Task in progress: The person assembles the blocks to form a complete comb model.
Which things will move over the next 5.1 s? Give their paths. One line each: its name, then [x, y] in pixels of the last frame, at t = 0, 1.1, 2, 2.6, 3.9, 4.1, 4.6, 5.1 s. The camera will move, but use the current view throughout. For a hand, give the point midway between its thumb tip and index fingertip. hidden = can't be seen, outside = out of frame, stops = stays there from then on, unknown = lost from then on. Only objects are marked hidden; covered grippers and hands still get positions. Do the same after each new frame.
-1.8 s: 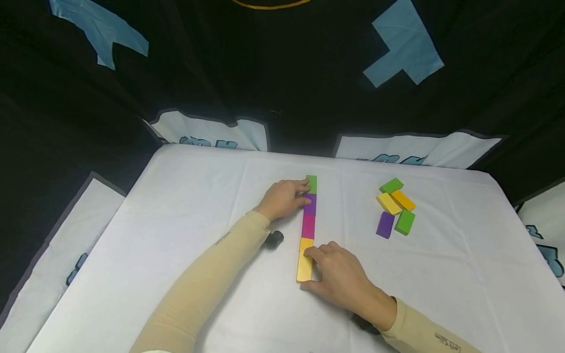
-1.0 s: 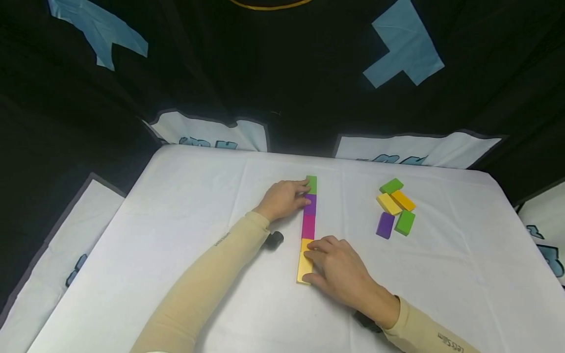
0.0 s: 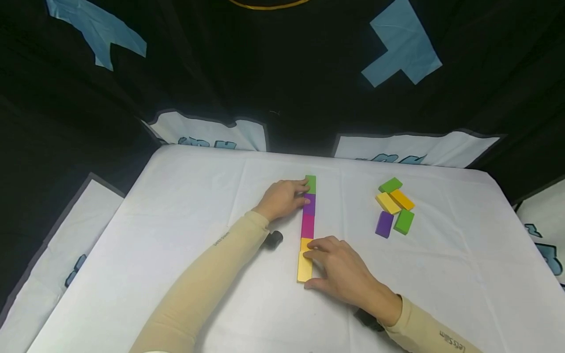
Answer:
purple rectangular block: [384, 225] [384, 225] [385, 222] [383, 224] [367, 240] [361, 246] [343, 264] [319, 284]
right hand: [297, 269] [369, 219] [375, 223] [375, 225] [358, 242] [352, 248] [332, 266] [310, 287]

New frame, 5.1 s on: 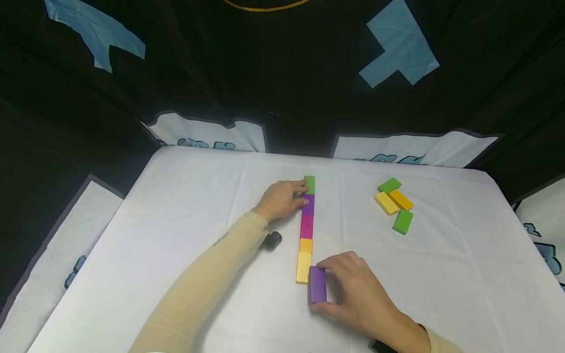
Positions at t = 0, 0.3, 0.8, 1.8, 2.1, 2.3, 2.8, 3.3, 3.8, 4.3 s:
purple rectangular block: [318, 284] [309, 297] [304, 301] stops
right hand: [309, 287] [299, 299] [294, 302] [295, 298] [295, 298] [295, 298] [292, 291] [291, 291] [292, 290] [331, 255]

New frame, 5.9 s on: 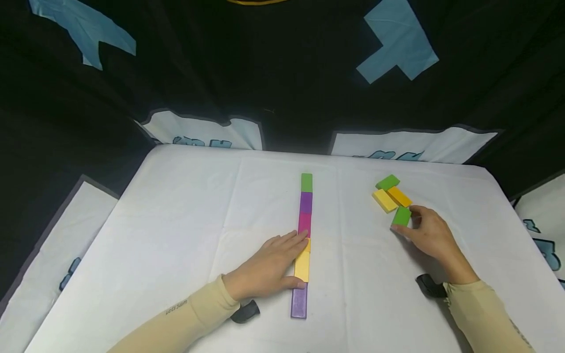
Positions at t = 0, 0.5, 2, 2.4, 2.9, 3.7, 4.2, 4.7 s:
green rectangular block: [402, 218] [401, 217] [362, 202] [348, 196] [337, 188] [333, 187] [329, 182] [326, 179]
right hand: [395, 217] [395, 217] [356, 201] [341, 195] [330, 188] [325, 185] [324, 181] [323, 178]

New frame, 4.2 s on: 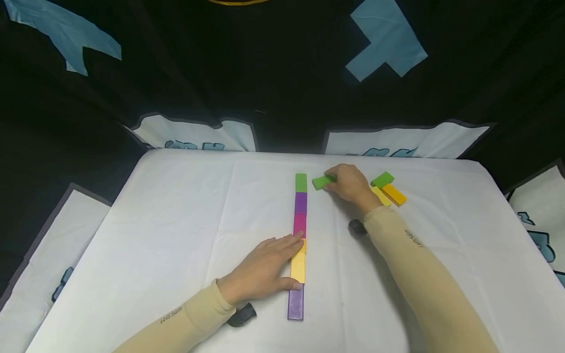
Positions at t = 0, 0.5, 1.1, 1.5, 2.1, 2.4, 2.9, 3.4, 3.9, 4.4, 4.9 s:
green rectangular block: [382, 179] [382, 179] [382, 179] [382, 179] [382, 179] [382, 179] [382, 179] [383, 180] [383, 179] [383, 174] [370, 179]
right hand: [318, 181] [317, 177] [315, 178] [314, 179] [327, 170] [350, 167] [378, 165] [375, 177] [374, 180] [373, 173] [361, 178]

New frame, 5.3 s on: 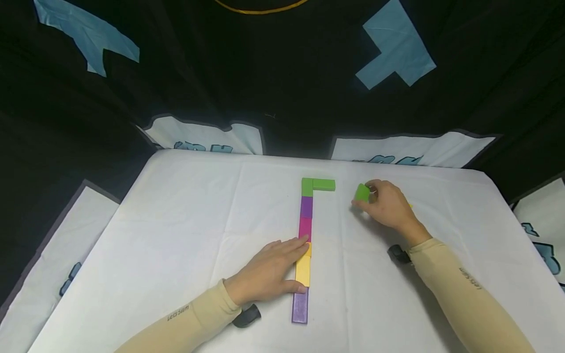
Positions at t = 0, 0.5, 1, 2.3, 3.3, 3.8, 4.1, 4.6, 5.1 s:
green rectangular block: [362, 194] [343, 204] [333, 208] [329, 202] [325, 200] stops
right hand: [353, 193] [333, 204] [324, 207] [330, 201] [327, 200] [327, 200] [326, 200] [326, 199] [340, 193]

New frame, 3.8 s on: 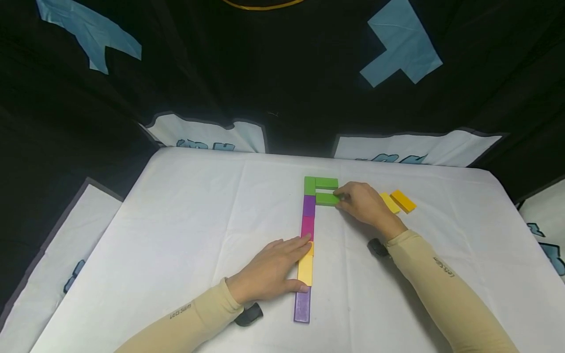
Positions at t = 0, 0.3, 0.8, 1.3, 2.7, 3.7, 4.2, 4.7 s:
pale yellow rectangular block: [389, 203] [389, 203] [389, 203] hidden [387, 204] [383, 204] [382, 202] [377, 205]
right hand: [329, 200] [329, 199] [329, 198] [343, 192] [382, 201] [377, 206] [376, 205] [371, 212]

